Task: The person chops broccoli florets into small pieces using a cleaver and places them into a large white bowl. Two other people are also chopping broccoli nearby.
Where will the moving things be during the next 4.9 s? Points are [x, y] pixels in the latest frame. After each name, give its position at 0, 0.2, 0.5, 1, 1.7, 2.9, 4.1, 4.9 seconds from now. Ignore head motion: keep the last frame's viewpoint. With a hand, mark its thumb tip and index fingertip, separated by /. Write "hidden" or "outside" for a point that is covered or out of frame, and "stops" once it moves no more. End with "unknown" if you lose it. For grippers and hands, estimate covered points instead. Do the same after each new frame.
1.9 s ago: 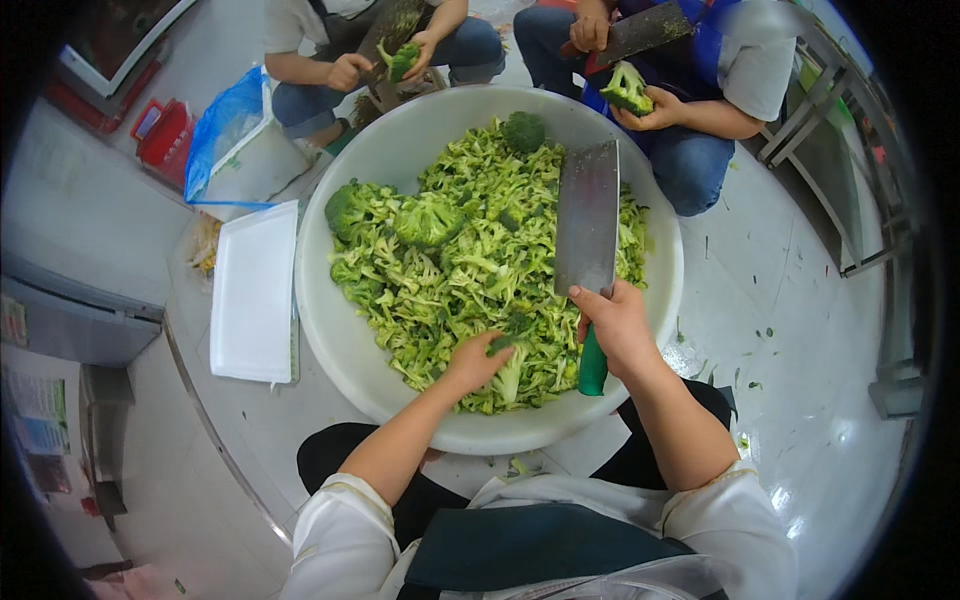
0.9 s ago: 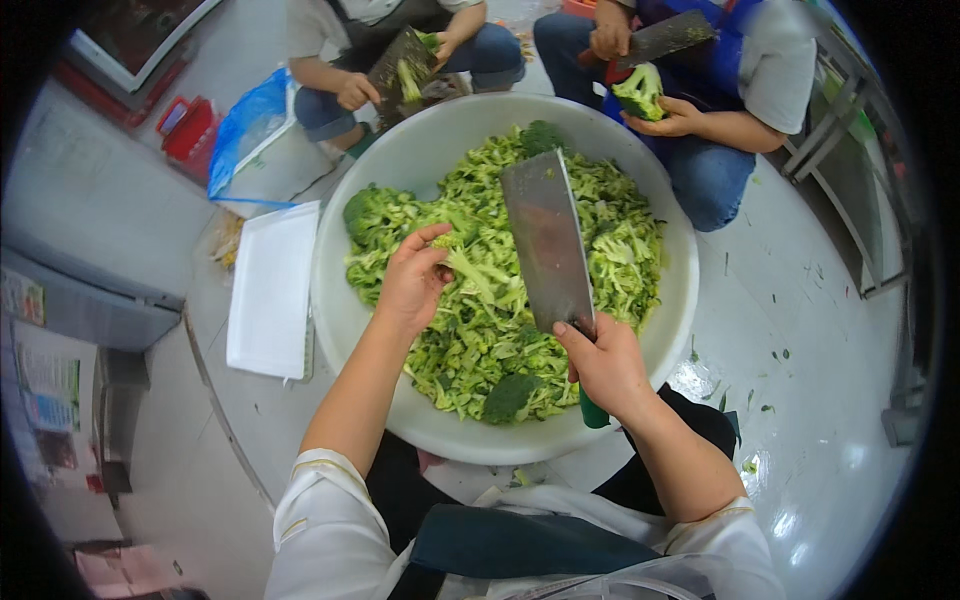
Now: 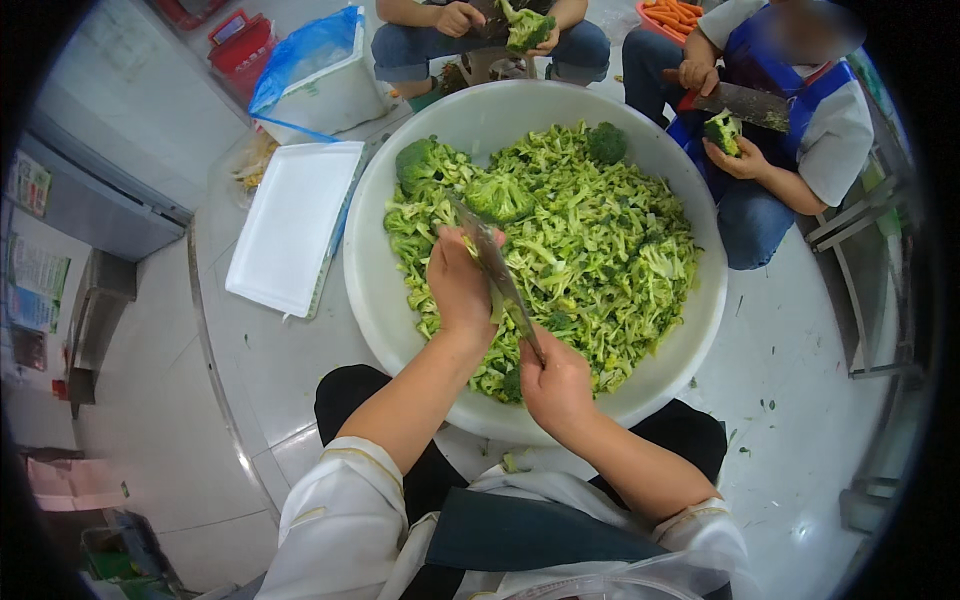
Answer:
cleaver with green handle: [492, 265] [491, 257] [552, 212] [620, 242] [469, 382] [494, 323] [502, 314] [515, 312]
large cut broccoli head: [511, 384] [511, 384] [511, 384] [547, 375] [478, 258] [471, 254] [483, 255] [463, 251]
left hand: [444, 231]/[479, 234] [462, 241]/[491, 237] [454, 231]/[483, 233] [543, 388]/[535, 351] [443, 230]/[471, 234] [421, 227]/[462, 237] [410, 222]/[464, 235] [402, 228]/[448, 228]
right hand: [528, 347]/[523, 334] [532, 329]/[526, 306] [566, 302]/[572, 288] [600, 289]/[601, 297] [583, 368]/[572, 328] stops

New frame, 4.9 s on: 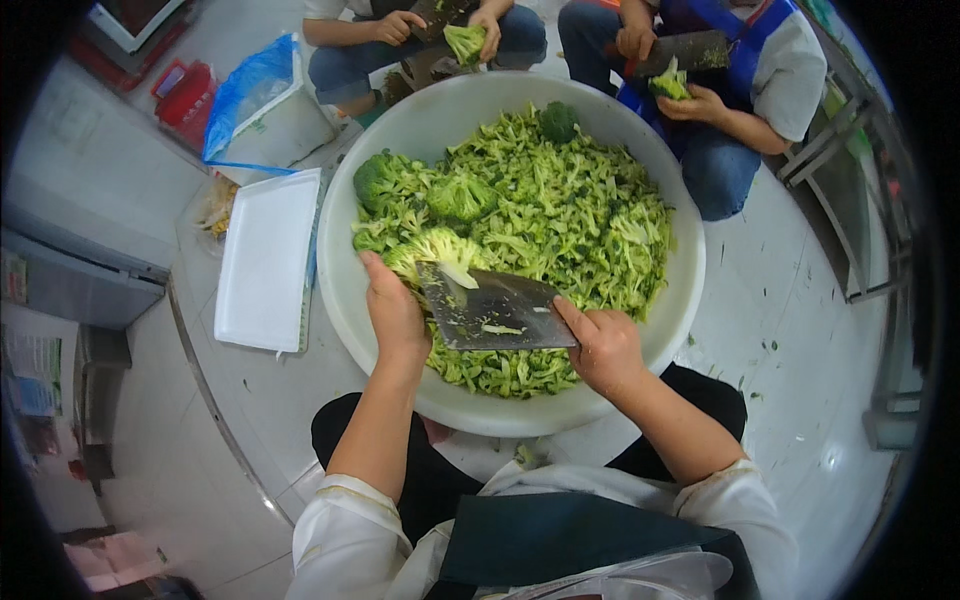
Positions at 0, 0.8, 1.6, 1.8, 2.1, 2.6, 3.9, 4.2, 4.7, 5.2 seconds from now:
cleaver with green handle: [495, 310] [524, 267] [451, 401] [478, 337] [480, 316] [502, 258] [502, 299] [471, 407] [492, 301] [517, 267]
large cut broccoli head: [432, 261] [444, 284] [446, 275] [432, 264] [419, 264] [412, 258] [437, 279] [440, 276] [432, 270] [439, 277]
left hand: [367, 251]/[412, 241] [377, 252]/[419, 238] [388, 253]/[421, 247] [381, 258]/[416, 251] [373, 263]/[401, 253] [364, 256]/[395, 235] [402, 254]/[434, 247] [386, 246]/[421, 247] [388, 246]/[422, 240] [394, 254]/[430, 238]
right hand: [575, 348]/[552, 309] [572, 325]/[570, 312] [544, 370]/[528, 338] [558, 361]/[539, 323] [558, 348]/[542, 312] [544, 329]/[553, 335] [577, 330]/[564, 303] [564, 373]/[541, 338] [573, 346]/[558, 315] [577, 334]/[571, 300]

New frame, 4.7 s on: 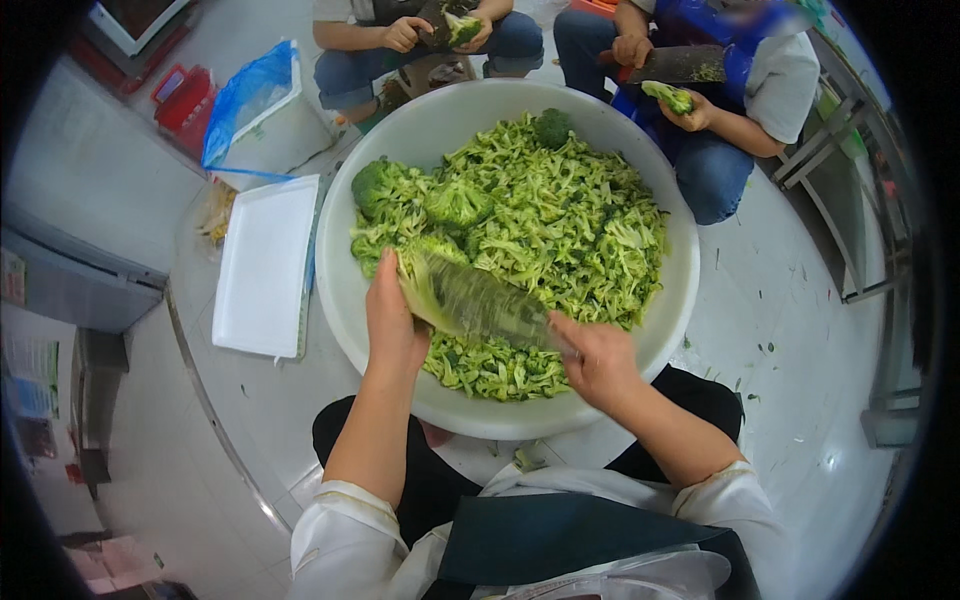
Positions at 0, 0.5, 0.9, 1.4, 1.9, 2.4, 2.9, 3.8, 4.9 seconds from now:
cleaver with green handle: [487, 304] [512, 272] [481, 347] [465, 395] [471, 366] [523, 290] [527, 263] [519, 275] [484, 307]
large cut broccoli head: [427, 274] [435, 281] [444, 271] [442, 271] [453, 277] [433, 272] [440, 282] stops
left hand: [385, 252]/[418, 246] [390, 259]/[425, 243] [407, 253]/[439, 253] [405, 252]/[418, 250] [420, 267]/[434, 271] [395, 255]/[417, 259] [389, 256]/[426, 263] [396, 258]/[427, 254] [402, 272]/[434, 279]
right hand: [568, 349]/[552, 317] [572, 336]/[564, 303] [565, 355]/[548, 325] [551, 365]/[537, 339] [556, 351]/[544, 322] [575, 341]/[564, 320] [575, 337]/[564, 308] [578, 334]/[563, 305] [559, 341]/[544, 311]

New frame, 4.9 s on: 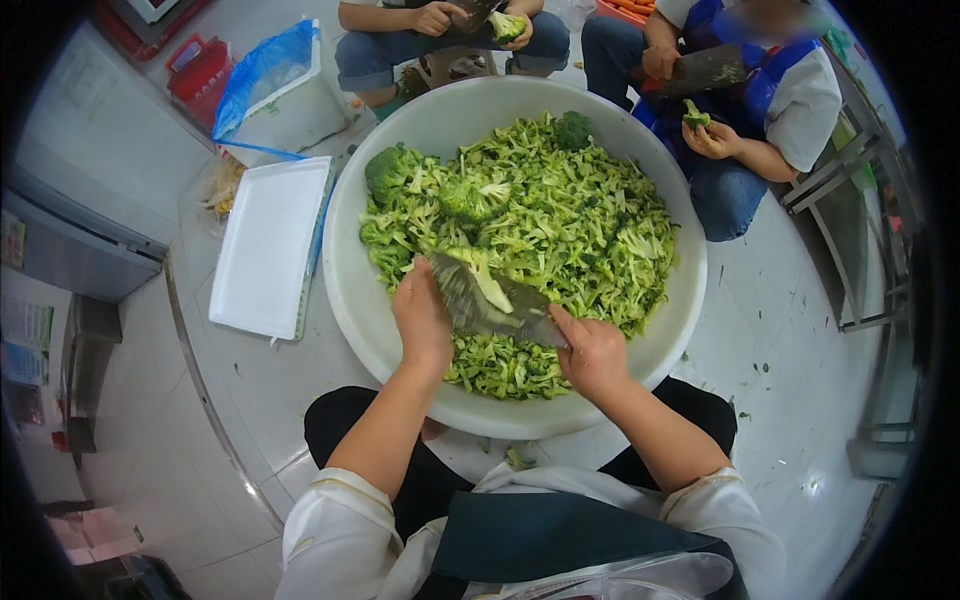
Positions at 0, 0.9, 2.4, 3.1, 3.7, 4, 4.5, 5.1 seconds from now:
cleaver with green handle: [495, 303] [469, 354] [483, 336] [449, 351] [496, 310] [442, 362] [438, 377] [477, 348]
large cut broccoli head: [454, 274] [469, 284] [485, 266] [461, 273] stops
left hand: [418, 261]/[450, 270] [423, 254]/[437, 278] [442, 246]/[485, 254] [420, 269]/[437, 264] [410, 260]/[443, 263] [416, 263]/[436, 261] [410, 256]/[437, 272] [398, 259]/[430, 255]
right hand: [566, 344]/[555, 313] [567, 369]/[548, 331] [569, 362]/[556, 334] [557, 357]/[537, 319] [575, 347]/[562, 313] [559, 369]/[537, 329] [555, 374]/[533, 337] [569, 367]/[548, 329]

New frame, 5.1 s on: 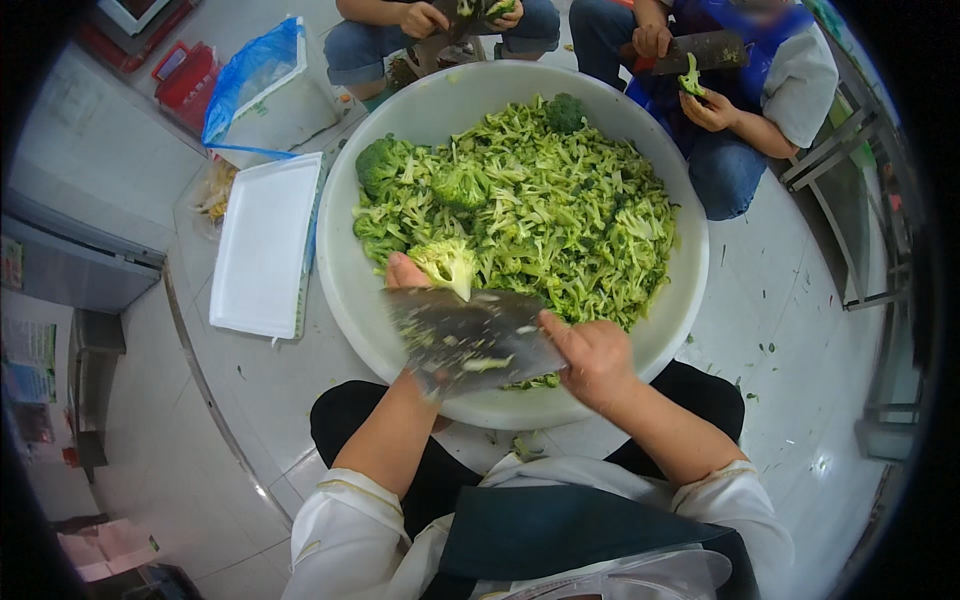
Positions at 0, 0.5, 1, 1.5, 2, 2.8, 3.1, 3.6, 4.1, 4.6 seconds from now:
cleaver with green handle: [473, 339] [520, 252] [449, 365] [464, 344] [446, 378] [480, 330] [510, 265] [453, 332] [494, 283] [528, 244]
large cut broccoli head: [444, 265] [455, 259] [476, 264] [461, 262] [452, 269] [431, 267] [421, 258] [447, 257] [433, 257] [431, 259]
left hand: [384, 253]/[418, 246] [439, 254]/[451, 235] [431, 246]/[455, 243] [418, 239]/[440, 250] [408, 238]/[427, 249] [378, 247]/[406, 244] [386, 234]/[408, 231] [412, 229]/[423, 232] [407, 241]/[423, 238] [398, 237]/[417, 229]
right hand: [569, 354]/[545, 316] [559, 325]/[568, 329] [558, 355]/[531, 321] [565, 356]/[539, 322] [556, 366]/[530, 334] [560, 351]/[545, 325] [567, 338]/[559, 320] [552, 353]/[532, 318] [577, 328]/[563, 300] [574, 309]/[572, 301]

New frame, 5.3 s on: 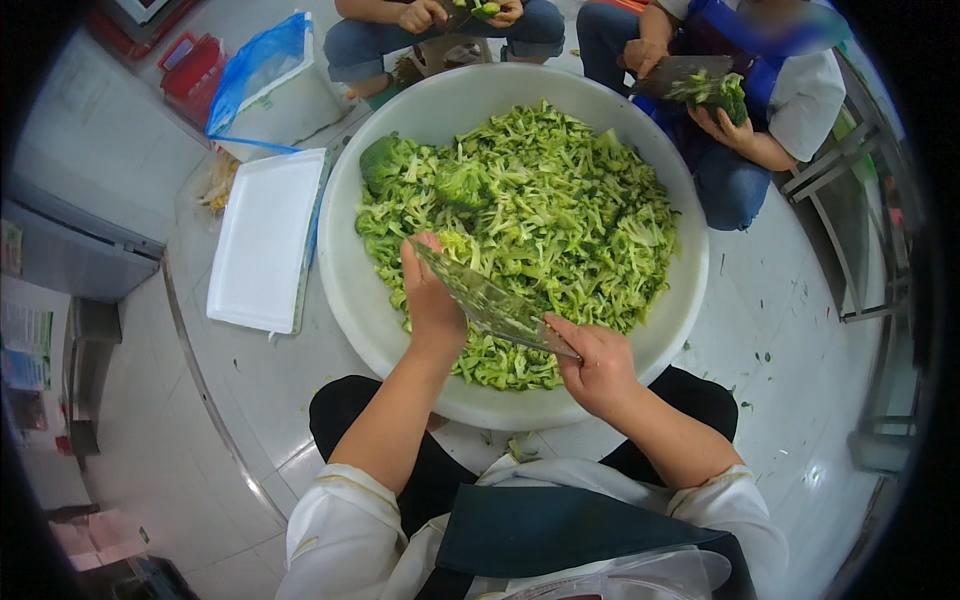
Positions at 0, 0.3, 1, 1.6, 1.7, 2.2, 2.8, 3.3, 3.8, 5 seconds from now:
cleaver with green handle: [492, 303] [545, 259] [471, 275] [548, 189] [572, 183] [491, 297] [459, 285] [433, 270] [476, 293] [564, 209]
large cut broccoli head: [454, 250] [446, 252] [442, 267] [459, 280] [442, 267] [399, 264] [420, 273] [453, 274] [439, 292] [486, 229]
left hand: [426, 239]/[440, 246] [404, 223]/[425, 222] [396, 241]/[434, 235] [429, 242]/[474, 237] [415, 233]/[458, 237] [357, 229]/[381, 231] [374, 246]/[401, 248] [419, 245]/[437, 241] [385, 228]/[430, 235] [478, 242]/[488, 216]
right hand: [566, 347]/[551, 321] [578, 329]/[584, 338] [505, 345]/[507, 347] [557, 290]/[552, 277] [575, 285]/[569, 273] [542, 374]/[535, 370] [507, 369]/[501, 362] [512, 321]/[496, 290] [538, 358]/[532, 351] [570, 286]/[560, 285]

